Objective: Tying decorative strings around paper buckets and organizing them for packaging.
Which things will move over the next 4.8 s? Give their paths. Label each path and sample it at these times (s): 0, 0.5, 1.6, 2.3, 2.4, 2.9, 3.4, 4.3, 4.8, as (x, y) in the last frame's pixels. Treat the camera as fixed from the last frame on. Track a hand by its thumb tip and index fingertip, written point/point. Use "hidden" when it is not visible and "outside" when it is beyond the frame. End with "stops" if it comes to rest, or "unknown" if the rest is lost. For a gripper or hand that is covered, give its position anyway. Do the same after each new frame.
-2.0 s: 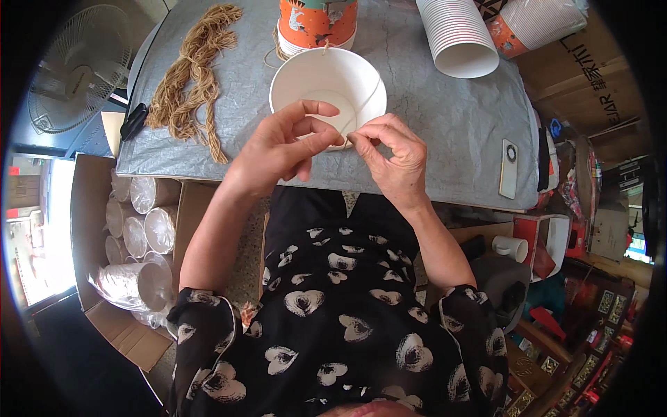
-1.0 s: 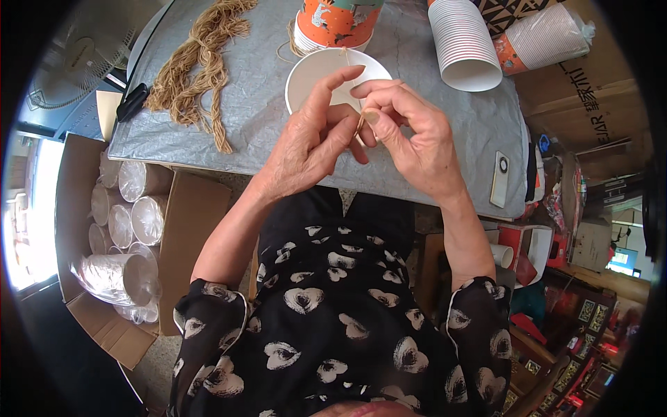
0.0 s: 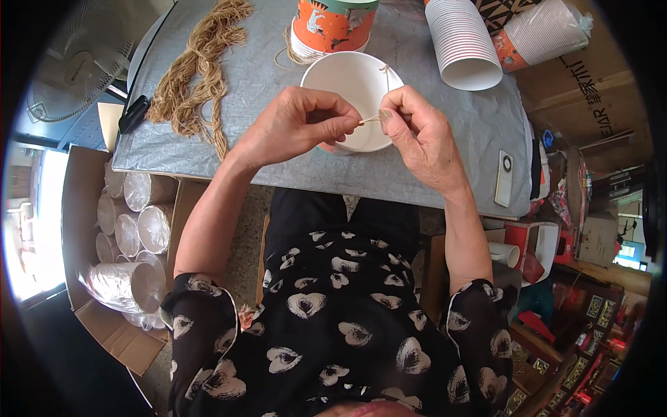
orange paper bucket: (352, 96) (366, 103) (381, 134) (388, 121) stops
piece of jute twine: (372, 119) (368, 114) (365, 96) (372, 100) (372, 100) (374, 104) (374, 111) (374, 115) (375, 117)
left hand: (352, 122)/(356, 124) (355, 132)/(358, 122) (355, 112)/(355, 111) (362, 105)/(363, 105) (363, 108)/(363, 105) (365, 112)/(365, 106) (364, 117)/(370, 102) (366, 116)/(366, 111) (373, 122)/(371, 117)
right hand: (384, 116)/(388, 118) (370, 109)/(366, 116) (374, 80)/(368, 77) (371, 117)/(374, 105) (374, 115)/(376, 106) (378, 117)/(383, 111) (377, 120)/(380, 115) stops

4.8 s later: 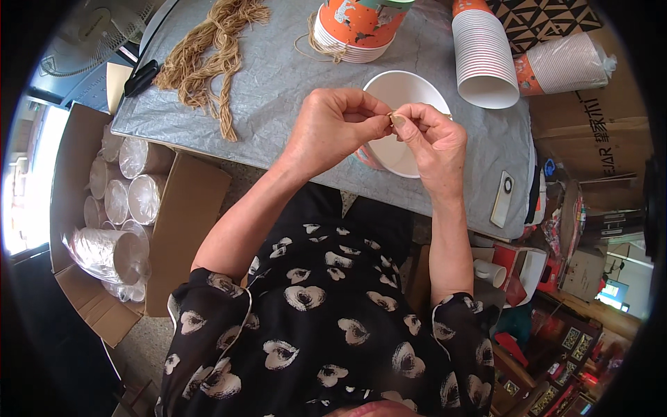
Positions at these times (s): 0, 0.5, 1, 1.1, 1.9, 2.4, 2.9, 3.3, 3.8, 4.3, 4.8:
orange paper bucket: (402, 125) (400, 129) (403, 126) (402, 125) (398, 136) stops
right hand: (396, 120)/(392, 117) (405, 112)/(398, 114) (396, 127)/(393, 125) (395, 129)/(392, 127) (396, 123)/(390, 123) (406, 120)/(398, 123) (400, 125)/(394, 126) (398, 128)/(396, 128) (407, 125)/(398, 125) (401, 120)/(392, 118) (407, 113)/(400, 111)

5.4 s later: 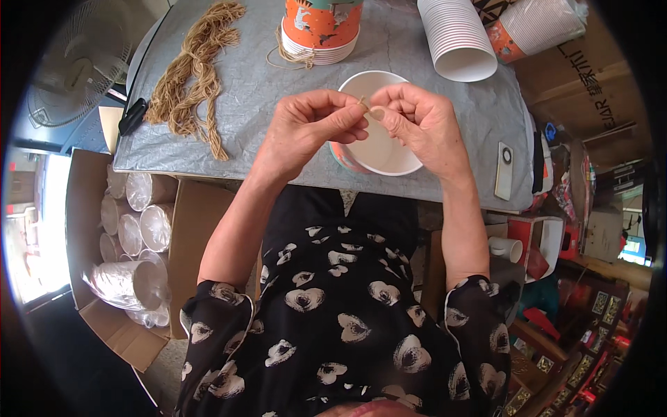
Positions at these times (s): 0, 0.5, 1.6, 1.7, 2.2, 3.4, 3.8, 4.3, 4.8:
orange paper bucket: (377, 127) (379, 119) (413, 100) (416, 100) (421, 18) (333, 7) (332, 11) (320, 15) (324, 19)
piece of jute twine: (366, 105) (393, 106) (338, 85) (311, 113) outside (289, 43) (291, 45) (294, 52) hidden
left hand: (358, 110)/(363, 113) (345, 136)/(343, 134) (332, 131)/(346, 118) (275, 103)/(298, 77) outside (286, 32)/(288, 36) (289, 35)/(289, 37) (287, 40)/(286, 42) (303, 63)/(291, 57)
right hand: (380, 105)/(378, 108) (433, 81)/(432, 83) (469, 145)/(459, 103) (474, 141)/(465, 101) (479, 57)/outside outside outside outside outside

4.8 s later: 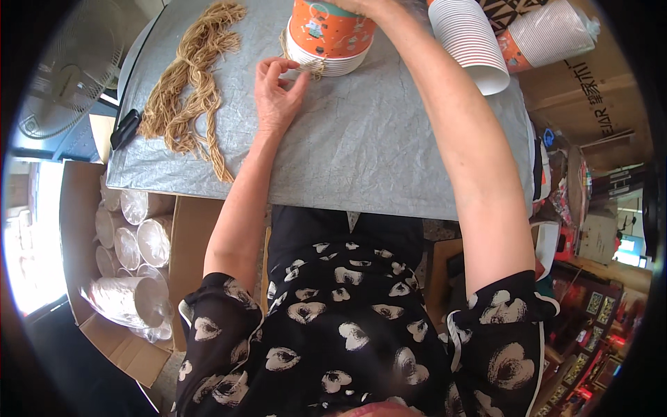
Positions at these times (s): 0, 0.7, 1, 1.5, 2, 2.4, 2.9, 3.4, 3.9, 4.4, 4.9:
orange paper bucket: (331, 26) (333, 22) (333, 22) (333, 22) (351, 36) (388, 61) (377, 64) (387, 68) (383, 64) stops
stack of orange buckets with twine handles: (328, 52) (328, 52) (328, 52) (328, 52) (353, 69) (394, 100) (390, 107) (397, 108) (395, 105) (395, 110) (394, 111)
left hand: (309, 74)/(296, 68) (307, 63)/(290, 52) (310, 70)/(296, 61) (309, 70)/(300, 65) (336, 92)/(327, 96) (367, 126)/(357, 128) (381, 103)/(307, 36) (374, 121)/(375, 100) (378, 121)/(378, 113) (366, 120)/(361, 109) (368, 125)/(369, 119)
right hand: outside (376, 83)/(393, 68) (371, 87)/(378, 74) (356, 91)/(364, 78) (378, 100)/(356, 93) (417, 118)/(393, 107) (419, 123)/(401, 104) (410, 118)/(386, 110) (399, 124)/(375, 120) (410, 121)/(383, 115) (416, 123)/(388, 119)

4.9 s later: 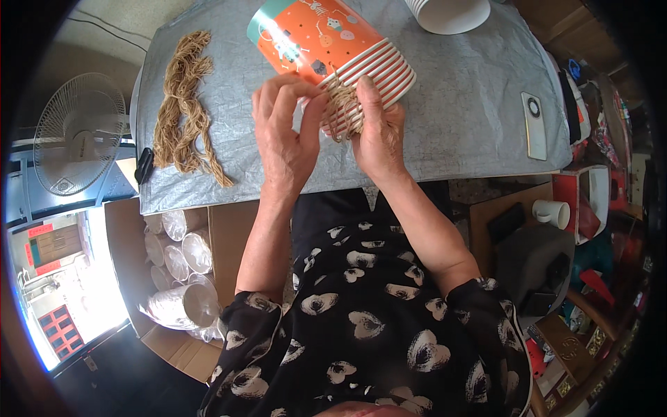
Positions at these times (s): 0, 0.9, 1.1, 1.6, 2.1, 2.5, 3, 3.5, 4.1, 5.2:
orange paper bucket: (316, 38) (317, 44) (298, 58) (268, 57) (229, 22) (262, 12) (269, 1) stops
stack of orange buckets with twine handles: (349, 75) (351, 79) (343, 83) (317, 67) (251, 48) (274, 39) (280, 28) stops
left hand: (322, 99)/(317, 94) (288, 118)/(270, 92) (279, 79)/(230, 47) (251, 80)/(213, 71) (238, 31)/(212, 13) (255, 14)/(230, 6) (328, 86)/(329, 59) (273, 130)/(256, 111) (263, 82)/(262, 64) (255, 57)/(252, 62)
right hand: (371, 79)/(344, 85) (396, 73)/(369, 58) (384, 83)/(356, 73) (305, 119)/(306, 99) (274, 126)/(271, 120) (348, 127)/(340, 120) (348, 129)/(341, 123) (346, 128)/(339, 123) (347, 134)/(340, 129) (344, 135)/(336, 131)

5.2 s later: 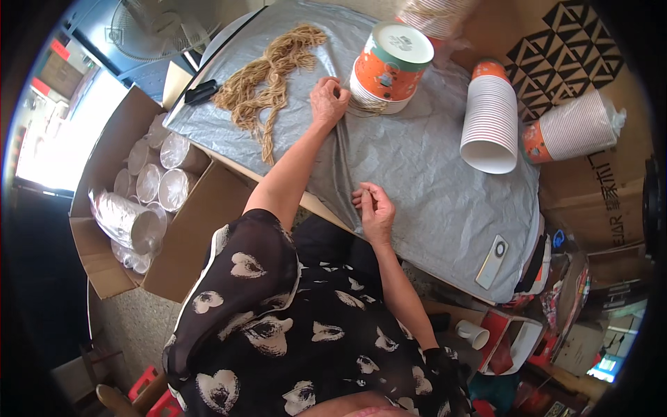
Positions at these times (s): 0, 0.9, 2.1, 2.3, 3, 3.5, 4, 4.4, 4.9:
orange paper bucket: (392, 65) (399, 68) (405, 74) (407, 75) (402, 70) stops
left hand: (343, 90)/(339, 91) (355, 103)/(347, 89) (361, 62)/(366, 64) (351, 59)/(357, 60) (346, 111)/(347, 108) (349, 114)/(347, 113) (369, 109)/(361, 84) (377, 114)/(367, 79) (369, 101)/(358, 68)
right hand: (364, 190)/(361, 183) (393, 56)/(405, 26) (391, 59)/(407, 28) (390, 57)/(413, 28) (433, 119)/(434, 113) (435, 189)/(433, 186) stops

